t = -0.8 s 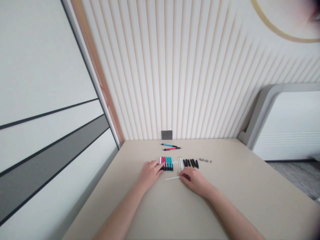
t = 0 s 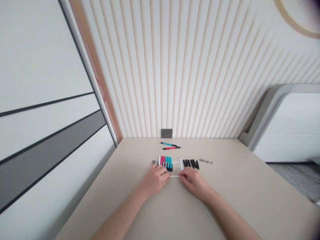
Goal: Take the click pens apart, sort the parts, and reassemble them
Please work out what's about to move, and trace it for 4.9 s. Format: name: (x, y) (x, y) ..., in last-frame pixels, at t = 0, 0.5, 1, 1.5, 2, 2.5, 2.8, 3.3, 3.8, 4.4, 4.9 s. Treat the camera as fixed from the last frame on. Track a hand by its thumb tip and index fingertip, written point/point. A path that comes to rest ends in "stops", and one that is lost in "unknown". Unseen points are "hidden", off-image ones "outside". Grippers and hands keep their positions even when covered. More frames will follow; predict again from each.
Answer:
white ink refill: (174, 176) (171, 164) (181, 169) (190, 175) (193, 178) (197, 181) (185, 164) (186, 172) (183, 169) stops
black pen grip: (185, 176) (193, 167) hidden hidden hidden hidden hidden hidden hidden hidden hidden
left hand: (169, 177)/(170, 177) (166, 173)/(172, 169) (186, 167)/(186, 172) (185, 169)/(185, 166) (197, 181)/(195, 182) (186, 183)/(190, 186) (181, 170)/(182, 172) (182, 169)/(182, 169) (179, 172)/(182, 172) (181, 173)/(184, 173) (183, 174)/(184, 174)
right hand: (182, 177)/(179, 178) (188, 164)/(186, 165) (191, 161)/(189, 163) (193, 161)/(190, 157) (196, 161)/(192, 160) (196, 161)/(193, 160) (198, 159)/(195, 158) (192, 165)/(187, 164) (189, 172)/(184, 172) (187, 172)/(184, 172) (187, 170)/(184, 170)

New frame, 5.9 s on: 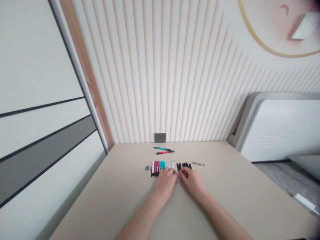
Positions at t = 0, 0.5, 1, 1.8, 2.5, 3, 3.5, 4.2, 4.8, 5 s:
left hand: (178, 180)/(179, 177) (177, 181)/(176, 176) (177, 180)/(178, 177) (179, 180)/(178, 177) (177, 174)/(179, 171) (162, 163)/(163, 165) (138, 166)/(138, 169) (143, 171)/(145, 171) stops
right hand: (181, 173)/(179, 175) (183, 175)/(180, 177) (182, 176)/(179, 177) (181, 175)/(179, 176) (181, 170)/(178, 167) (179, 171)/(176, 170) (173, 178)/(171, 177) (177, 170)/(174, 168) (175, 167)/(172, 164) (174, 167)/(171, 164)

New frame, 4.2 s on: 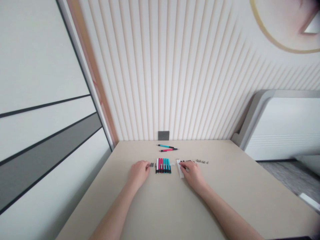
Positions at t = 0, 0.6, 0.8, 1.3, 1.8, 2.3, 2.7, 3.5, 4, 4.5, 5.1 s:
pink click pen barrel: (166, 150) (166, 150) (166, 150) (166, 150) (166, 150) (166, 150) (166, 151) (167, 166) (167, 164) stops
black pen grip: (174, 149) (174, 149) (174, 149) (174, 149) (174, 149) (174, 149) (174, 151) (178, 167) (178, 165) stops
left hand: (148, 168)/(150, 168) (148, 167)/(151, 166) (149, 167)/(151, 166) (148, 166)/(151, 166) (147, 164)/(151, 163) (147, 162)/(151, 161) (147, 162)/(151, 161) (160, 167)/(161, 166) stops
right hand: (182, 167)/(179, 165) (179, 163)/(176, 161) (178, 164)/(175, 160) (178, 164)/(174, 160) (182, 160)/(180, 158) (184, 152)/(180, 149) (179, 151)/(178, 151) (183, 167)/(180, 167) (183, 164)/(181, 169) (184, 163)/(184, 171) (184, 164)/(182, 162)

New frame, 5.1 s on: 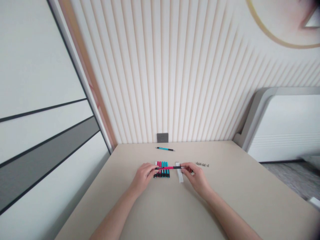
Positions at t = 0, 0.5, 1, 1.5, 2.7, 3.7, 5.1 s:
pink click pen barrel: (164, 168) (164, 168) (165, 171) (167, 173) (163, 170) (166, 176) (154, 168)
black pen grip: (177, 167) (177, 167) (176, 174) (177, 176) hidden (179, 188) (179, 188)
left hand: (157, 170)/(158, 170) (156, 169)/(159, 169) (157, 171)/(159, 169) (159, 173)/(161, 172) (156, 172)/(159, 170) (159, 177)/(160, 176) (154, 173)/(153, 174)
right hand: (182, 168)/(180, 166) (182, 168)/(180, 166) (181, 171)/(179, 173) (178, 176)/(175, 177) (174, 187)/(173, 186) (174, 180)/(170, 181) (178, 174)/(176, 176)

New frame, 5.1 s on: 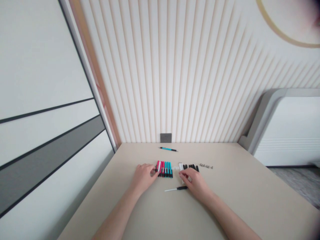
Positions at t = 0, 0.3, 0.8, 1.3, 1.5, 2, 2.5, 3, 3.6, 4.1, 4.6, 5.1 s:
small metal spring: hidden hidden hidden hidden hidden hidden (138, 164) (138, 164) (144, 164) (149, 164) (150, 165) hidden
left hand: (158, 172)/(156, 173) (154, 169)/(155, 173) (152, 171)/(157, 169) (157, 173)/(159, 172) (156, 172)/(158, 171) (156, 171)/(157, 172) (154, 171)/(157, 168) (155, 171)/(156, 172) (134, 164)/(139, 160) (139, 167)/(146, 161) (143, 169)/(153, 163) (142, 169)/(150, 165)
right hand: (181, 175)/(179, 176) (181, 175)/(179, 176) (181, 175)/(179, 177) (182, 176)/(179, 177) (182, 176)/(180, 177) (182, 176)/(179, 178) (182, 175)/(180, 176) (185, 172)/(182, 172) (185, 173)/(182, 172) (184, 172)/(182, 170) (183, 170)/(181, 167) (180, 170)/(178, 168)

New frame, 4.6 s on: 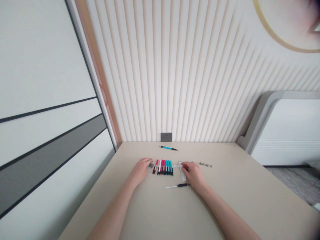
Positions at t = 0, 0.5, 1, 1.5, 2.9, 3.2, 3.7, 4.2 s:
black pen grip: (182, 185) (182, 185) (182, 185) (181, 186) (190, 167) (189, 168) (191, 167) (192, 168)
white ink refill: (173, 187) (173, 187) (173, 187) (173, 187) (173, 165) (173, 164) (186, 166) (187, 168)
left hand: (144, 167)/(154, 161) (143, 167)/(151, 163) (145, 166)/(151, 166) (146, 165)/(150, 166) (165, 171)/(170, 169) (168, 172)/(173, 170) (186, 175)/(188, 178) (190, 180)/(190, 177)
right hand: (183, 168)/(181, 166) (180, 168)/(178, 166) (180, 168)/(178, 164) (180, 180)/(179, 181) (189, 167)/(186, 166) (187, 169)/(186, 168) (190, 167)/(191, 169) (190, 166)/(191, 169)

